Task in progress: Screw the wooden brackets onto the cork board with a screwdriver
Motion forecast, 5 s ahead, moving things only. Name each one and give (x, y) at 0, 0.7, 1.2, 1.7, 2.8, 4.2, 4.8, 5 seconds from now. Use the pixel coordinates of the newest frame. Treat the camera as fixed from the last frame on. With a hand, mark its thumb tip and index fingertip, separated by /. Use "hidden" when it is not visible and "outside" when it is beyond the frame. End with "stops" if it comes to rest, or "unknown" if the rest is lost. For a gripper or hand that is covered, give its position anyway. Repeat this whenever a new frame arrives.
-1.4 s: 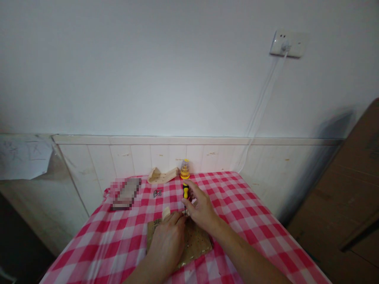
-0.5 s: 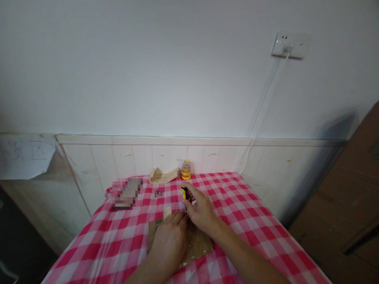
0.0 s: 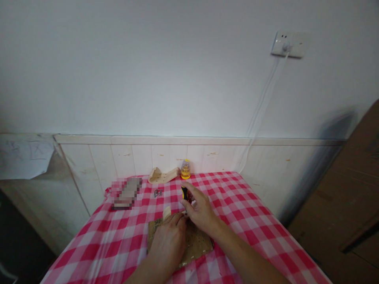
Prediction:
yellow and black screwdriver: (185, 196) (186, 195) (187, 195) (186, 195) (185, 196) (206, 180) (231, 209) (235, 213)
curved wooden bracket: (167, 212) (183, 215) (183, 214) (184, 215) (184, 214) (188, 212) (183, 215) (184, 216)
brown cork board: (191, 244) (191, 244) (191, 244) (191, 244) (191, 244) (191, 244) (191, 244) (179, 248)
left hand: (179, 225)/(187, 220) (178, 226)/(187, 222) (179, 225)/(188, 221) (179, 226)/(187, 223) (179, 226)/(188, 222) (182, 226)/(186, 227) (160, 225)/(153, 220) (161, 236)/(153, 230)
right hand: (185, 200)/(181, 182) (188, 198)/(183, 181) (186, 199)/(183, 181) (187, 200)/(182, 181) (186, 200)/(181, 181) (204, 175)/(209, 165) (229, 204)/(230, 192) (232, 206)/(231, 195)

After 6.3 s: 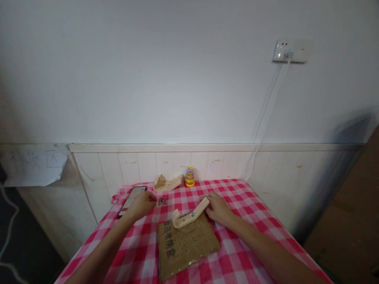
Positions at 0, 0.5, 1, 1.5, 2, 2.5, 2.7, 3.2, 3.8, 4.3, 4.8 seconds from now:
left hand: (155, 205)/(158, 205) (160, 199)/(164, 200) (156, 198)/(161, 193) (162, 202)/(163, 204) (166, 198)/(163, 199) (166, 198)/(166, 201) (173, 195)/(172, 196) (193, 208)/(193, 207) (183, 231)/(177, 221) (182, 232)/(175, 226) (181, 228)/(175, 219)
right hand: (207, 206)/(203, 206) (207, 206)/(205, 210) (209, 207)/(206, 210) (208, 206)/(206, 210) (209, 207)/(206, 209) (209, 203)/(206, 206) (212, 192)/(208, 192) (200, 209)/(194, 205) (209, 197)/(205, 197) (205, 202)/(200, 203) (209, 201)/(204, 200)

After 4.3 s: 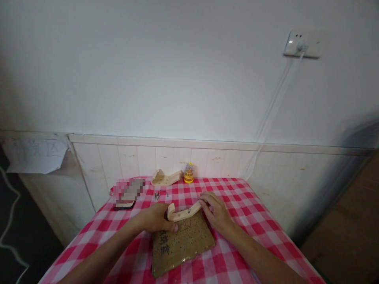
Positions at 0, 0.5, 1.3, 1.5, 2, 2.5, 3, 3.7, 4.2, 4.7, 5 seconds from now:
curved wooden bracket: (186, 213) (187, 207) (188, 198) (189, 209) stops
brown cork board: (182, 240) (182, 234) (180, 218) (179, 230) (179, 232) (179, 232) (179, 232) (179, 232) (179, 234) (179, 235) (179, 239)
silver metal screw: (189, 211) (190, 206) (192, 198) (192, 208) stops
left hand: (177, 228)/(170, 221) (176, 224)/(171, 214) (177, 205)/(170, 194) (175, 211)/(168, 207) (152, 193)/(156, 194) (151, 198)/(157, 200) (147, 199)/(155, 199) (163, 187)/(160, 191) (173, 218)/(173, 212) (173, 214)/(171, 212) (173, 218)/(168, 206)
right hand: (202, 200)/(198, 200) (207, 198)/(202, 197) (206, 195)/(203, 197) (205, 193)/(204, 196) (204, 189)/(203, 194) (178, 190)/(180, 190) (164, 196)/(166, 192) (162, 191)/(161, 192) (190, 188)/(188, 191) (198, 204)/(196, 209) (201, 204)/(197, 210)

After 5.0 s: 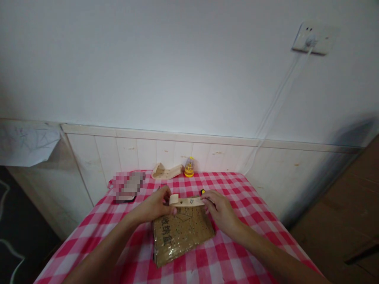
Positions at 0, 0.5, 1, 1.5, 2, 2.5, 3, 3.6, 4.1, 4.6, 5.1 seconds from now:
curved wooden bracket: (188, 202) (191, 198) (192, 198) (188, 209) (187, 228) (189, 241) (190, 245) (192, 249) stops
brown cork board: (182, 230) (183, 216) (185, 218) (179, 239) (180, 261) (191, 258) (195, 253) (196, 254) (196, 254) (194, 257) (195, 260)
silver metal screw: (191, 201) (196, 197) (198, 198) (194, 210) (193, 224) (193, 232) (194, 235) stops
left hand: (177, 210)/(171, 199) (173, 207)/(172, 189) (181, 210)/(179, 193) (176, 221)/(176, 207) (175, 230)/(173, 224) (175, 230)/(177, 227) (173, 232)/(177, 222) (173, 229)/(178, 223) (173, 231)/(178, 224) stops
right hand: (205, 197)/(201, 202) (211, 195)/(205, 197) (213, 194)/(207, 198) (210, 204)/(206, 211) (205, 214)/(202, 222) (203, 213)/(202, 221) (204, 220)/(197, 207) (211, 194)/(204, 193) (203, 201)/(194, 194) (198, 191)/(191, 196) (201, 192)/(191, 192)

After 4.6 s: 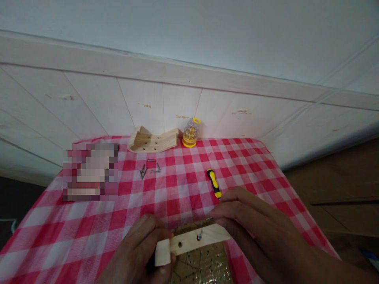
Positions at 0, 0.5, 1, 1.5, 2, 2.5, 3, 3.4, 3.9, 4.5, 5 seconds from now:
curved wooden bracket: (194, 240) (195, 240) (194, 241) (194, 240) (193, 241) (193, 241) (185, 244) (180, 248) stops
brown cork board: (199, 263) (200, 265) (200, 265) (199, 268) (199, 270) (199, 271) (196, 274) (195, 282) stops
dark metal screw: hidden hidden (203, 222) (197, 224) (194, 228) (187, 227) (177, 236) (176, 239) (177, 238) (178, 237) (176, 235)
left hand: (168, 246)/(175, 241) (169, 248)/(176, 241) (169, 247)/(177, 242) (172, 246)/(177, 244) (172, 248)/(178, 245) (171, 247)/(177, 244) (170, 247)/(177, 243) (170, 245)/(173, 251) stops
right hand: (219, 216)/(202, 221) (229, 224)/(205, 225) (217, 225)/(207, 235) (204, 223)/(205, 234) (202, 228)/(201, 240) (193, 227)/(186, 231) (183, 238)/(183, 248) (183, 244)/(185, 253) (182, 245)/(186, 255) (184, 244)/(188, 252) (182, 250)/(189, 253)

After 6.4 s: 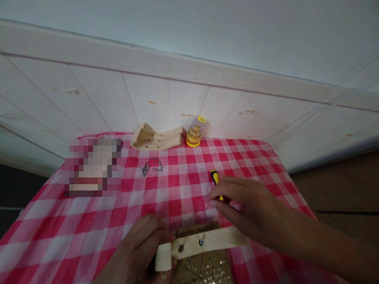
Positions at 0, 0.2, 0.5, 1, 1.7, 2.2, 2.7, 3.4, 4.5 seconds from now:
yellow and black screwdriver: (217, 184) (217, 184) (217, 184) (217, 184) (217, 184) (221, 180) (188, 230) (179, 242) (183, 250)
curved wooden bracket: (197, 244) (184, 251) (178, 252) (184, 249) (197, 244) (197, 241) (192, 243) (187, 249) (186, 249)
brown cork board: (202, 267) (179, 269) (182, 269) (186, 271) (199, 273) (191, 282) outside stops
silver metal screw: (201, 241) hidden hidden hidden (202, 245) (206, 274) outside hidden hidden
dark metal screw: (181, 247) (181, 244) (180, 243) (181, 242) (180, 246) (180, 242) (181, 240) (181, 237) (182, 235)
left hand: (169, 250)/(176, 245) (171, 252)/(176, 246) (170, 252)/(179, 246) (174, 255)/(176, 249) (171, 248)/(176, 250) (170, 247)/(170, 249) (170, 247)/(165, 252) (172, 249)/(163, 252) (171, 253)/(163, 255)
right hand: (215, 201)/(216, 212) (184, 257)/(190, 257) (185, 248)/(192, 257) (188, 254)/(192, 252) (223, 190)/(220, 187) (223, 187)/(217, 170) (183, 238)/(184, 226) (184, 235)/(181, 192) (184, 246)/(184, 209)

